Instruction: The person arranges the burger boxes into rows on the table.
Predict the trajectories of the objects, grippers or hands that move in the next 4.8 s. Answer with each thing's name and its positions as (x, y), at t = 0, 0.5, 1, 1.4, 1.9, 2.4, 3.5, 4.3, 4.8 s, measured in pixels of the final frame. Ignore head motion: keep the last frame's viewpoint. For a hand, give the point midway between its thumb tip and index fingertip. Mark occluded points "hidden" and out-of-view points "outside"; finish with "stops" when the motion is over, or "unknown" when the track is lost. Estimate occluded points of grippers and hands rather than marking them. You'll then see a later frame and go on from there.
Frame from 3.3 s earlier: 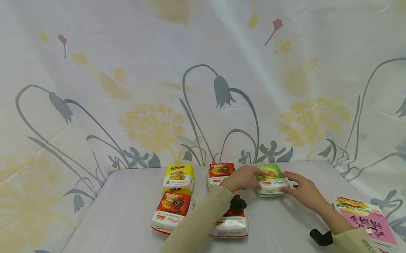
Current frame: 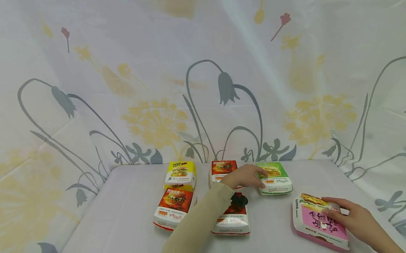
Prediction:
pink burger box: (320, 221) (302, 221) (292, 221) (290, 220) (291, 219) (291, 220) (288, 219) stops
left hand: (268, 182) (267, 182) (267, 180) (270, 179) (276, 193) (285, 219) (277, 218) (281, 213) (286, 217)
right hand: (323, 204) (303, 204) (292, 203) (291, 203) (291, 203) (290, 203) (296, 204) (297, 207) (299, 211)

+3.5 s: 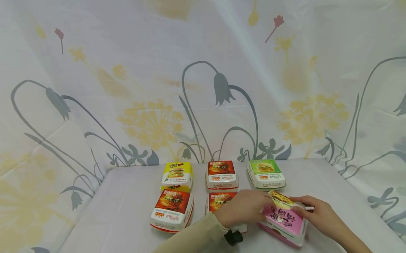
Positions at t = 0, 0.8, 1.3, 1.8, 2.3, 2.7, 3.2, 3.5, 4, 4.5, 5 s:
left hand: (273, 216) (276, 211) (282, 216) (280, 216) (279, 214) (274, 208) (269, 204) (269, 204) (268, 201) stops
right hand: (291, 202) (292, 205) (295, 209) (287, 198) (284, 198) (288, 201) (293, 205) (294, 204) (290, 208) (288, 215) (287, 218)

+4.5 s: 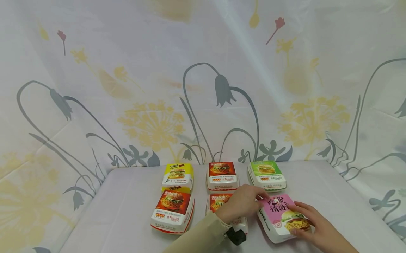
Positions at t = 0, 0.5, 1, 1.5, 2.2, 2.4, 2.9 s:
left hand: (268, 201) (267, 201) (269, 201) (273, 206) (277, 211) (277, 211) (271, 204)
right hand: (288, 216) (287, 219) (287, 221) (287, 218) (292, 212) (292, 211) (295, 206)

